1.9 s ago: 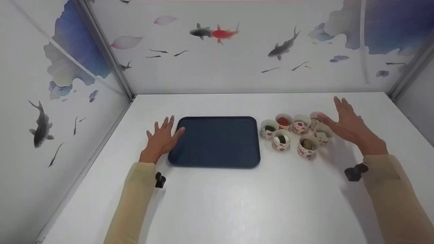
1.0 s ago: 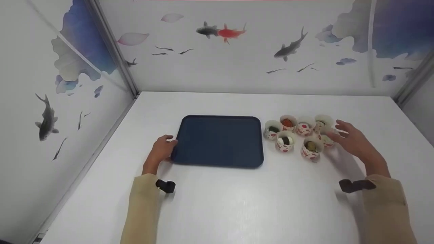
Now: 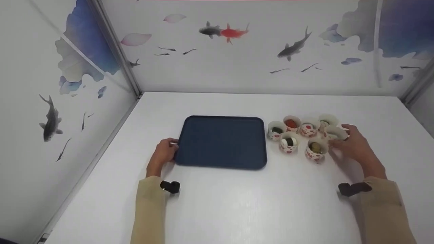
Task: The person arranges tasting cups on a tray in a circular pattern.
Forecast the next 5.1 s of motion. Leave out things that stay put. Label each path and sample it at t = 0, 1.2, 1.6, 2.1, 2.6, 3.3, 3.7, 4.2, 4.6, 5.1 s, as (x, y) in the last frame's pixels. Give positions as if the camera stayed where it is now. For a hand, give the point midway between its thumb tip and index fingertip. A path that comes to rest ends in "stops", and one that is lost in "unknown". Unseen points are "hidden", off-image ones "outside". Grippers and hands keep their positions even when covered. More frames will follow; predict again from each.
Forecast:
paper cup with pale green food: (335, 135) (312, 125) (293, 122) (271, 118) (251, 117) (232, 118) (227, 119) stops
right hand: (338, 134) (311, 123) (294, 122) (273, 118) (254, 116) (234, 117) (231, 120) (230, 119) (230, 119) (234, 115)

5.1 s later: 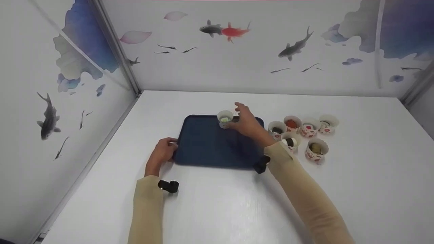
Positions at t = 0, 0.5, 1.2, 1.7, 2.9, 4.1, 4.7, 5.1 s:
paper cup with olive-brown food: (316, 150) (316, 150) (316, 150) (316, 150) (317, 150) (311, 136) (301, 130) (283, 127)
right hand: (234, 115) (252, 115) (296, 118) (309, 138) (312, 149) (309, 134) (299, 129) (282, 127)

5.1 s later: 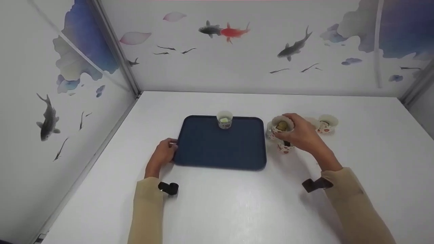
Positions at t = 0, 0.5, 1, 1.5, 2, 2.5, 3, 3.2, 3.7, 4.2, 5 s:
paper cup with olive-brown food: (282, 127) (263, 127) (248, 128) (241, 127) (238, 126) stops
right hand: (282, 127) (264, 126) (250, 128) (243, 127) (240, 125) (239, 125) (241, 124) (244, 126) (258, 127) (278, 131) (286, 140)

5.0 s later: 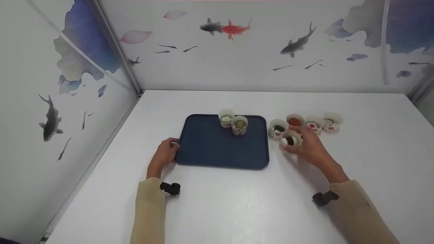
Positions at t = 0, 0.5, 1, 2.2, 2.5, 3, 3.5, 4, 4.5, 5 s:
paper cup with seaweed-banded white sushi: (291, 141) (290, 141) (290, 142) (261, 138) (255, 140) (244, 141) (241, 139) stops
right hand: (290, 139) (290, 139) (291, 139) (264, 138) (257, 140) (246, 141) (243, 138) (243, 138) (247, 137) (269, 128)

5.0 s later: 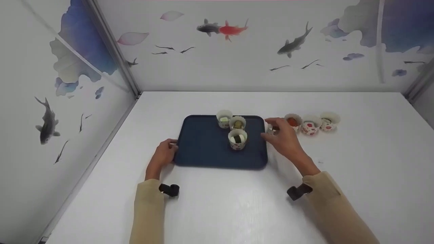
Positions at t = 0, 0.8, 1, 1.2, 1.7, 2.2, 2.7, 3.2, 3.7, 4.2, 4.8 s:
paper cup with round sushi roll: (329, 121) (329, 121) (329, 121) (329, 121) (329, 121) (329, 121) (330, 121) (332, 115) (319, 106) (298, 105) (267, 121)
right hand: (267, 128) (315, 112) (328, 110) (336, 112) (336, 117) (333, 119) (333, 118) (336, 110) (323, 102) (302, 104) (270, 119)

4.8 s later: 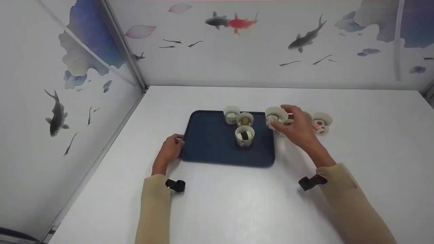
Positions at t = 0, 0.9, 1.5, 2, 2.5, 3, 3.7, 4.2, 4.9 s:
paper cup with round sushi roll: (276, 118) (255, 130) (239, 139) (229, 141) stops
right hand: (279, 116) (257, 130) (242, 138) (231, 141) (230, 141) (231, 141) (257, 124) (287, 109) (322, 108)

